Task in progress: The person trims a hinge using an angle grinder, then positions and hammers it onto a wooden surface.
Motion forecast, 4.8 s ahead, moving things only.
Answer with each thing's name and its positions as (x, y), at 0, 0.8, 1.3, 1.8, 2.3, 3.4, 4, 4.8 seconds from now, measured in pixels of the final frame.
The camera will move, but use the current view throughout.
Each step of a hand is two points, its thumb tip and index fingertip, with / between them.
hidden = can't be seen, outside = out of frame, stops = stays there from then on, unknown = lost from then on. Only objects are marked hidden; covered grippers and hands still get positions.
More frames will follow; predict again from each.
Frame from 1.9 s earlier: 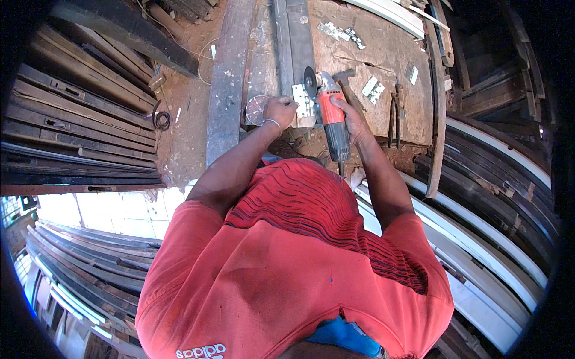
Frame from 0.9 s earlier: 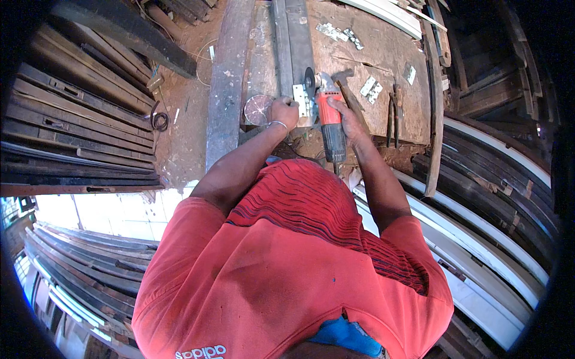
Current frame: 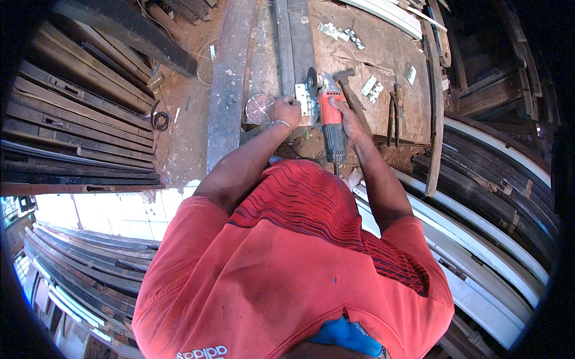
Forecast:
red angle grinder: (331, 115) (341, 120) (339, 134) stops
right hand: (334, 99)/(324, 110) (347, 104)/(335, 109) (344, 122)/(334, 129) (340, 122)/(330, 129) stops

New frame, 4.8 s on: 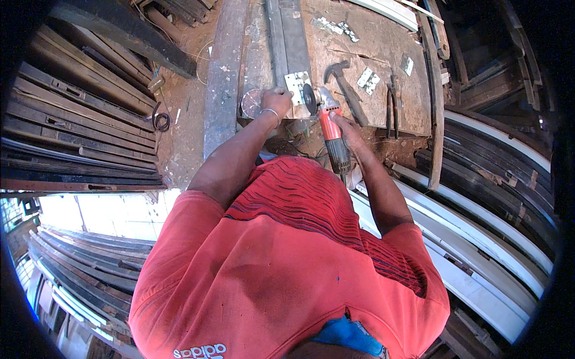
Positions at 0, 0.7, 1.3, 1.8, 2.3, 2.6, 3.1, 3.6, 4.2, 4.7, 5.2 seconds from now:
red angle grinder: (332, 127) (346, 123) (401, 131) (416, 136) (424, 140) (427, 148) (425, 160) (398, 124) (362, 109) (342, 106) (336, 107)
white metal hinge: (297, 87) (299, 88) (318, 80) (382, 73) stops
white metal hinge: (407, 65) (407, 65) (407, 65) (407, 65) (407, 65) (406, 64) (405, 68) (297, 84) (291, 96) (295, 92) (297, 89)
left hand: (291, 93)/(289, 97) (290, 95)/(286, 97) (309, 84)/(302, 83) (358, 67)/(355, 67) (374, 69)/(364, 61) (405, 69)/(391, 63) (399, 68)/(392, 63) (293, 98)/(287, 89) (283, 103)/(270, 97) (293, 98)/(278, 86) (297, 99)/(294, 99)
right hand: (333, 113)/(325, 122) (354, 113)/(341, 119) (414, 125)/(398, 124) (428, 131)/(413, 131) (437, 137)/(422, 134) (439, 145)/(424, 142) (440, 155)/(425, 153) (413, 115)/(397, 115) (373, 95)/(359, 99) (351, 91)/(339, 96) (344, 93)/(333, 95)

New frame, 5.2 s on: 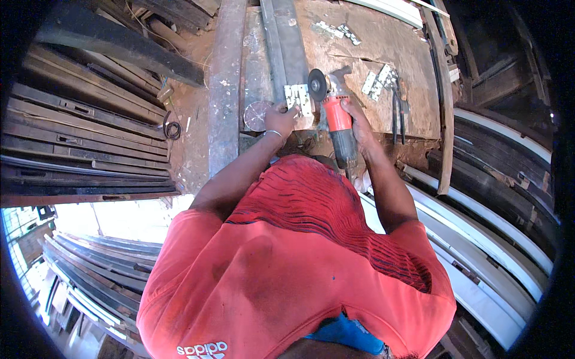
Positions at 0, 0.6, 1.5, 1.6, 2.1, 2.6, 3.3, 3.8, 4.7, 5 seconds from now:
red angle grinder: (338, 117) (326, 111) stops
left hand: (298, 109)/(296, 109) (301, 112)/(290, 106) (319, 135)/(289, 100) (320, 134)/(289, 99) (322, 132)/(291, 101) (297, 117)/(284, 92) (298, 124)/(288, 86) stops
right hand: (345, 102)/(335, 103) (330, 98)/(319, 106) (328, 98)/(319, 105) (327, 98)/(318, 106) (326, 98)/(317, 104) (329, 98)/(320, 105) (327, 98)/(320, 104) (325, 101)/(320, 108) stops

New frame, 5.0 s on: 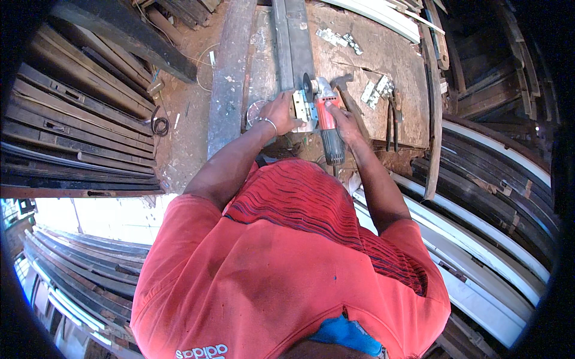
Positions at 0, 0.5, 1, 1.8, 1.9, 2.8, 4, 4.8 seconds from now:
red angle grinder: (328, 117) (331, 118) (336, 140) (334, 144) stops
right hand: (329, 104)/(325, 112) (334, 105)/(327, 111) (342, 128)/(332, 135) (338, 131)/(329, 138) stops

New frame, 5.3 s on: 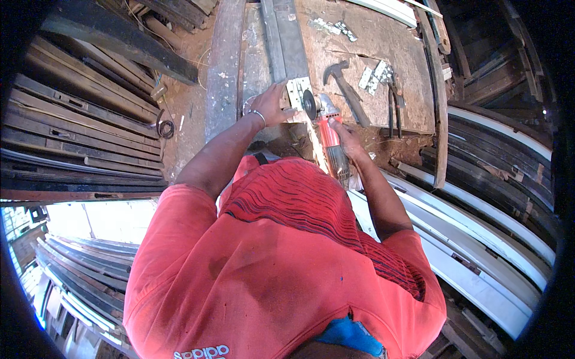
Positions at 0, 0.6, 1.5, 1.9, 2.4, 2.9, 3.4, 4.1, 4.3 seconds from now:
red angle grinder: (330, 132) (339, 115) (326, 103) (325, 104) (336, 132) (334, 131) (335, 134) (388, 120) (413, 121)
right hand: (332, 121)/(331, 128) (344, 102)/(334, 104) (326, 88)/(320, 100) (326, 90)/(323, 101) (339, 120)/(332, 129) (337, 119)/(329, 129) (343, 119)/(331, 127) (405, 118)/(386, 112) (428, 122)/(410, 115)

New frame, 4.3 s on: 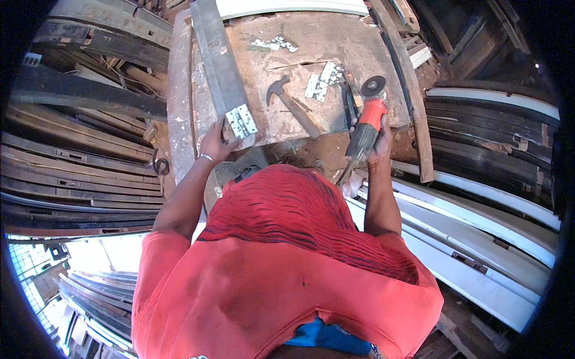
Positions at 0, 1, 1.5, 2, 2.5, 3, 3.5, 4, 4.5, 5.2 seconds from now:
red angle grinder: (369, 118) (386, 89) (390, 96) stops
claw hammer: (290, 102) (290, 102) (290, 102) (290, 102) (290, 102) (290, 102) (292, 101) (302, 95) (281, 102) (240, 85)
thin metal punch: hidden hidden hidden hidden hidden (308, 124) (215, 111) (223, 103) (231, 102) (230, 101)
left hand: (238, 143)/(223, 115) (239, 151)/(215, 146) (239, 157)/(220, 154) (234, 166)/(218, 165) (268, 146)/(257, 139) (295, 117)/(291, 113) (214, 111)/(212, 107) (223, 102)/(221, 99) (232, 106)/(227, 100) (232, 107)/(229, 100)
right hand: (386, 115)/(365, 112) (385, 91)/(380, 93) (381, 105)/(398, 96) (375, 107)/(390, 94) (355, 91)/(357, 87) (315, 123)/(312, 109) (299, 117)/(305, 100) (301, 114)/(304, 110) (283, 119)/(286, 116) (242, 113)/(252, 95)

